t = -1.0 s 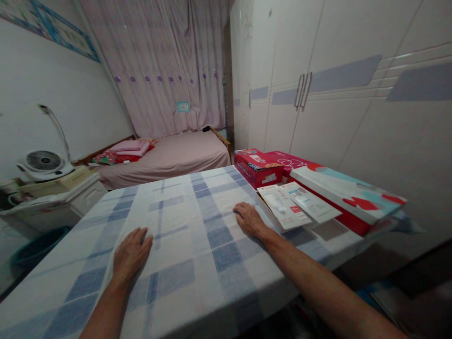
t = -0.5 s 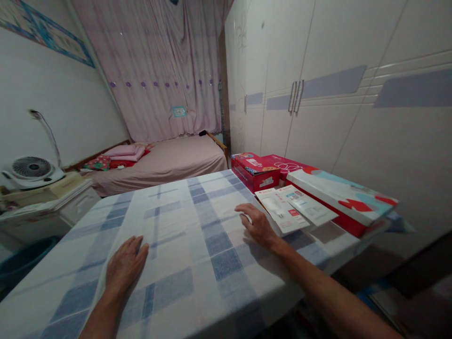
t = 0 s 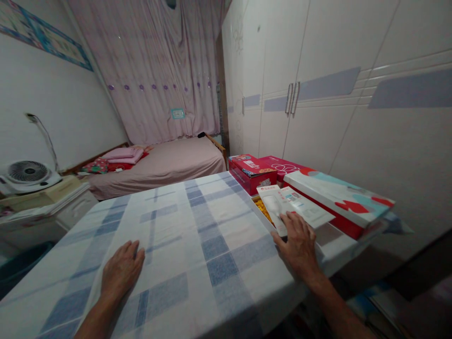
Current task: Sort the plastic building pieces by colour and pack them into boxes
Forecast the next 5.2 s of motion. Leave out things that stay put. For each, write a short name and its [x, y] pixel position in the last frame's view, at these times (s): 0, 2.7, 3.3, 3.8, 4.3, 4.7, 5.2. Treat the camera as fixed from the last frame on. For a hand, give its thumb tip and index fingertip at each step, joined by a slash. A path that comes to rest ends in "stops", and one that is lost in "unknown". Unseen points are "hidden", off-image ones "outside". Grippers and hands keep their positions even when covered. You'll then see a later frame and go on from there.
white card with light bulb picture: [278, 208] [253, 195] [220, 200] [227, 211] [224, 212] [224, 210] [176, 218]
small white box: [267, 216] [237, 230] [171, 241] [42, 284] [33, 271] [25, 261] [170, 232]
yellow plastic building pieces: [263, 208] [233, 222] [171, 235] [53, 275] [65, 285] [74, 293] [74, 293]
right hand: [276, 231]/[281, 217] [249, 219]/[249, 221] [217, 223]/[218, 223] [225, 234]/[225, 233] [222, 235]/[223, 234] [222, 235]/[224, 232] [192, 232]/[196, 230]

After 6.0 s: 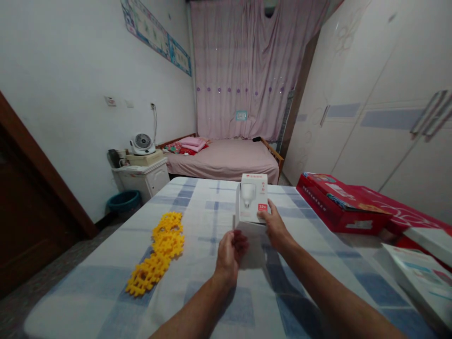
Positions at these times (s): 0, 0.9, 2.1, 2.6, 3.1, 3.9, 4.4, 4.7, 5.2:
white card with light bulb picture: [254, 198] [212, 184] stops
small white box: [250, 211] [212, 194] stops
long white printed card: [427, 280] [427, 280] [350, 262] [309, 276] stops
small white box: hidden hidden outside [445, 298] [347, 263] [231, 236] [211, 223] [198, 221] [185, 227]
teal plastic building pieces: hidden hidden outside [448, 290] [343, 249] [232, 231] [208, 217] [193, 227] [185, 244]
left hand: [237, 231]/[240, 232] [234, 225]/[246, 236] [241, 229]/[250, 242] [244, 231]/[254, 244] [257, 240]/[261, 248] [230, 243]/[232, 243] [163, 248]/[164, 235] [156, 244]/[155, 236] [155, 243]/[158, 234]
right hand: [257, 214]/[262, 200] [277, 218]/[278, 201] [331, 277]/[341, 253] outside [362, 281]/[365, 277] [261, 240]/[269, 221] [220, 229]/[234, 209] [204, 236]/[217, 211] [203, 247]/[196, 225]

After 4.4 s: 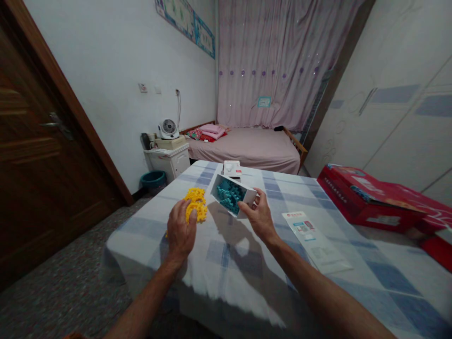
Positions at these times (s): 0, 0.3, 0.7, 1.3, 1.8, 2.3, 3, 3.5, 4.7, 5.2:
long white printed card: [314, 240] [314, 240] [314, 240] [314, 240] [314, 240] [314, 240] [314, 237] [268, 177] [253, 175] [253, 175]
small white box: [233, 196] [222, 194] [212, 197] [247, 185] [274, 191] [254, 178] stops
teal plastic building pieces: [229, 194] [215, 201] [208, 213] [217, 209] stops
white, teal and red shoebox lid: [446, 235] [446, 235] [446, 235] [446, 235] [446, 235] [446, 235] [446, 235] [446, 235] outside outside
left hand: [194, 210]/[194, 202] [187, 209]/[185, 204] [186, 207]/[188, 202] [187, 209]/[187, 200] [262, 235]/[265, 233] [261, 234]/[266, 230] [260, 234]/[266, 229] [259, 233]/[265, 229] [260, 232]/[263, 226] [260, 232]/[262, 226]
right hand: [240, 202]/[252, 189] [226, 206]/[237, 188] [224, 216]/[220, 196] [254, 198]/[274, 183] [283, 192]/[287, 194] [263, 193]/[264, 184] [315, 240]/[323, 234] [273, 175]/[274, 176] outside unknown

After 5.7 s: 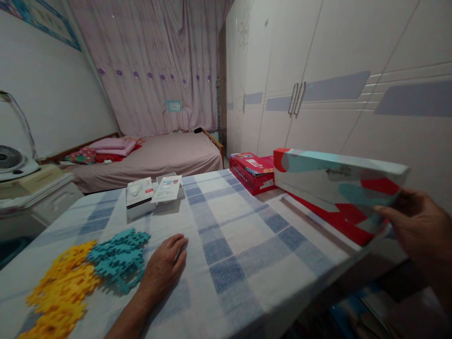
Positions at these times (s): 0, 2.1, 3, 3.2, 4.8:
white, teal and red shoebox lid: [335, 186] [195, 190] stops
red shoebox base: [332, 219] hidden [121, 216] [112, 209] [170, 224]
orange plastic building pieces: hidden hidden [116, 250] [107, 247] [94, 298]
left hand: [184, 250]/[187, 241] [163, 247]/[172, 235] [132, 264]/[141, 256] [124, 267]/[134, 258] [152, 261]/[150, 251]

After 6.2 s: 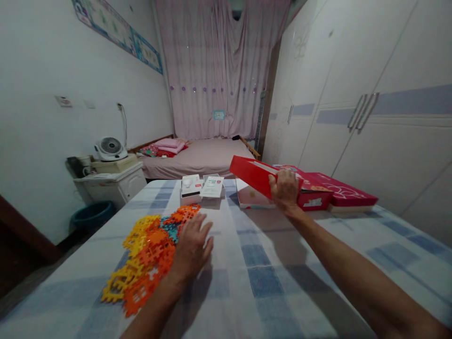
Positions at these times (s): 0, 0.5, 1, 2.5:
red shoebox base: [263, 178] [252, 179] [255, 179] [239, 177]
left hand: [209, 235]/[212, 225] [230, 247]/[237, 243] [230, 246]/[236, 240] [230, 245]/[236, 239]
right hand: [272, 176]/[275, 176] [255, 194]/[251, 183] [246, 189]/[243, 181] [257, 184]/[264, 178]

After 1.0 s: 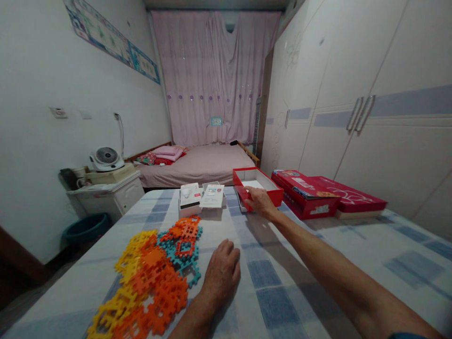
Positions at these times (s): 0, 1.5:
red shoebox base: [257, 186] [241, 185]
right hand: [248, 198]/[246, 189] [260, 191]/[267, 184]

